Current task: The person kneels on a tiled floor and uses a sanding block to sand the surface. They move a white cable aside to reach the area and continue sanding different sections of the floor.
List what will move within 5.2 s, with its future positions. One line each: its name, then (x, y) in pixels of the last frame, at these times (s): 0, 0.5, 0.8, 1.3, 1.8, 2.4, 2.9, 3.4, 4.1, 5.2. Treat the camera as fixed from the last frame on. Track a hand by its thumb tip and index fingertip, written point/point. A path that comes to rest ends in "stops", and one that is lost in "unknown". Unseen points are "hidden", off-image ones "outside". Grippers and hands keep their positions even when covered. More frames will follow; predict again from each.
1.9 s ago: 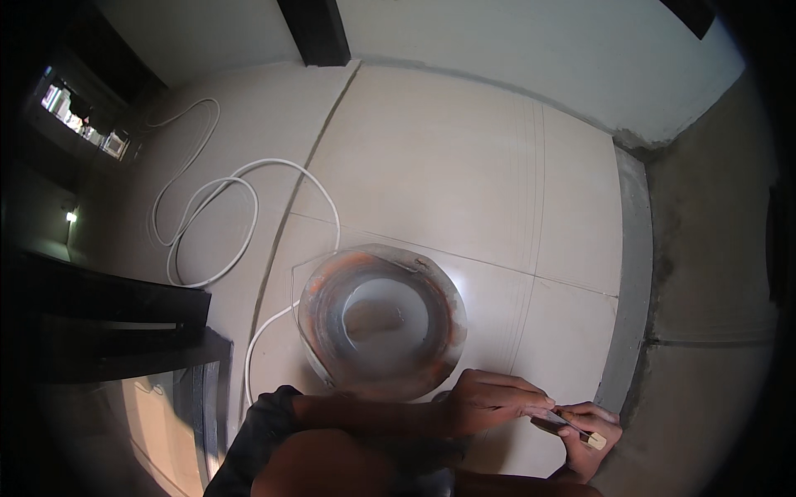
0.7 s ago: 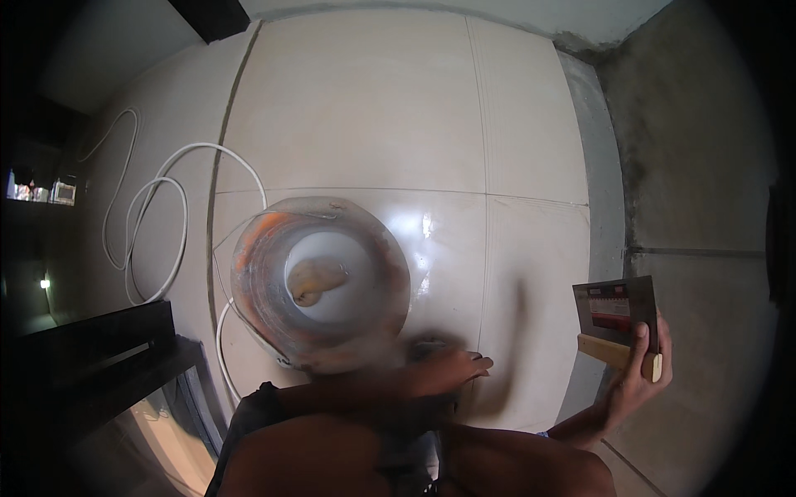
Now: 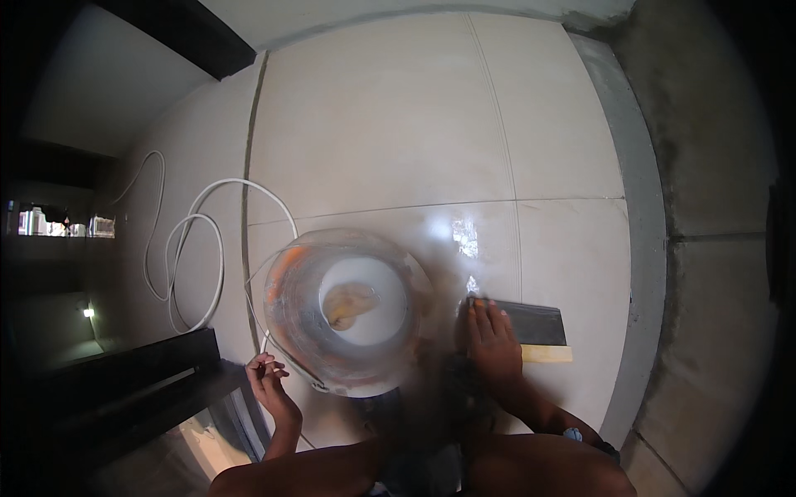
gray sanding block with wooden handle: (525, 331) (532, 326) (507, 330) (457, 307) (456, 296) (473, 261) (534, 268) (548, 261) (549, 249) (390, 258)
stained plastic bucket with wire handle: (350, 312) (349, 312) (316, 324) (247, 373) (269, 385) (268, 372) stops
left hand: (266, 366)/(265, 353) (213, 321)/(241, 337) (173, 356)/(198, 377) (149, 430)/(168, 440) (160, 435)/(181, 449) (189, 420)/(174, 414) (182, 415)/(173, 410) (168, 401)/(182, 392) (170, 402)/(183, 392) (196, 413)/(209, 403)
right hand: (475, 337)/(473, 311) (521, 347)/(516, 316) (490, 344)/(479, 314) (429, 326)/(425, 295) (440, 305)/(422, 279) (456, 276)/(436, 251) (520, 269)/(502, 234) (537, 266)/(521, 235) (535, 256)/(519, 224) (373, 281)/(352, 248)

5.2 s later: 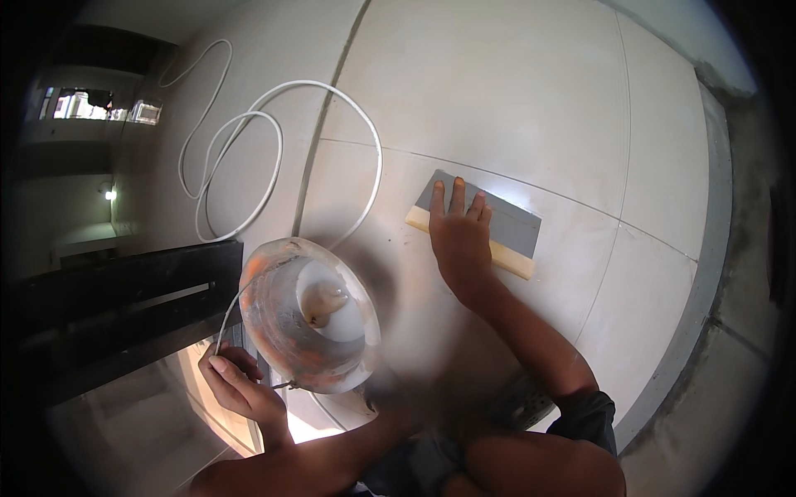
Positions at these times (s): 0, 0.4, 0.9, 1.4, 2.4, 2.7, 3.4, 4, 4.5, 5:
gray sanding block with wooden handle: (476, 224) (485, 206) (486, 220) (479, 185) (480, 232) (459, 221) (457, 214) (444, 205) (422, 195) (424, 189)
stained plastic bucket with wire handle: (310, 316) (309, 314) (307, 315) (325, 309) (328, 322) stops
white cable: (261, 139) (261, 139) (261, 139) (261, 139) (272, 156) (265, 160) (257, 157) (246, 171) (236, 174) (222, 170)
left hand: (209, 359)/(225, 344) (202, 352)/(218, 335) (206, 311)/(229, 318) (237, 273)/(242, 267) (400, 194)/(387, 189) (388, 183)/(376, 185) (341, 169)/(333, 167) (303, 184)/(302, 172) (301, 191)/(296, 158) (316, 197)/(296, 161)
right hand: (449, 241)/(438, 199) (461, 215)/(448, 174) (462, 222)/(450, 187) (497, 210)/(478, 172) (486, 193)/(508, 176) (461, 178)/(479, 159) (446, 167)/(462, 142) (431, 159)/(445, 132) (403, 153)/(415, 124) (399, 148)/(409, 120)

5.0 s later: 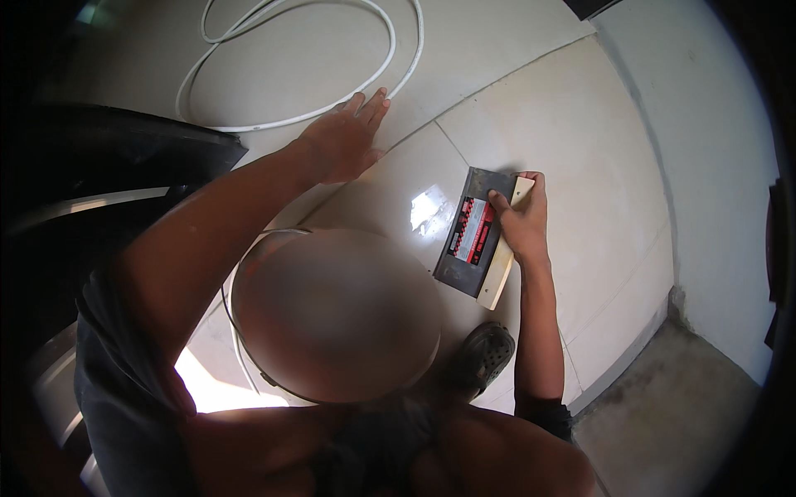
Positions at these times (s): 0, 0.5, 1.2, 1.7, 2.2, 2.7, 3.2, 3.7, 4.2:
gray sanding block with wooden handle: (481, 237) (478, 225) (447, 245) (441, 250) (518, 213) (497, 193) (502, 189) (502, 182) (474, 165)
left hand: (369, 149)/(382, 99) (367, 165)/(382, 98) (354, 177)/(382, 98) (351, 179)/(377, 100) (347, 180)/(374, 100) stops
right hand: (492, 190)/(515, 174) (486, 184)/(509, 166) (430, 219)/(443, 183) (422, 234)/(428, 193) (504, 183)/(530, 164) (479, 164)/(502, 143) (484, 157)/(504, 138) (483, 154)/(504, 134) (461, 129)/(487, 120)

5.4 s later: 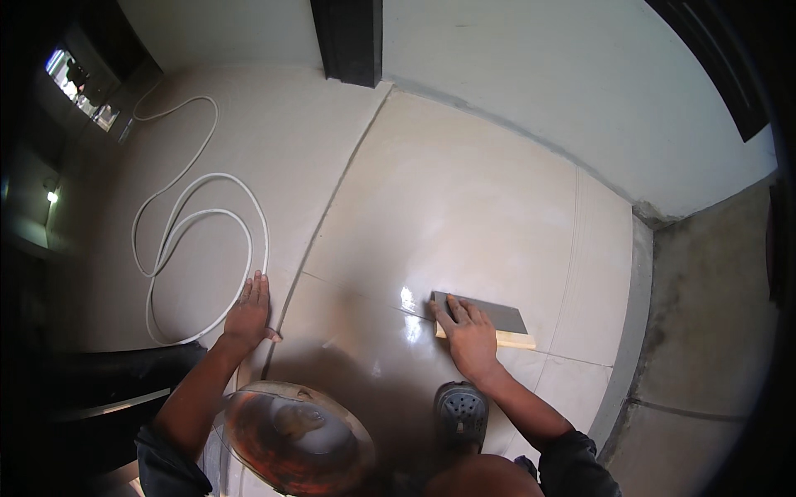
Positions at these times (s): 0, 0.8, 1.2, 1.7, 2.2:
gray sanding block with wooden handle: (483, 321) (480, 266) (478, 236) (451, 222) (445, 210)
right hand: (450, 328)/(434, 301) (450, 263)/(443, 241) (445, 230)/(445, 207) (416, 223)/(414, 200) (418, 205)/(414, 187)

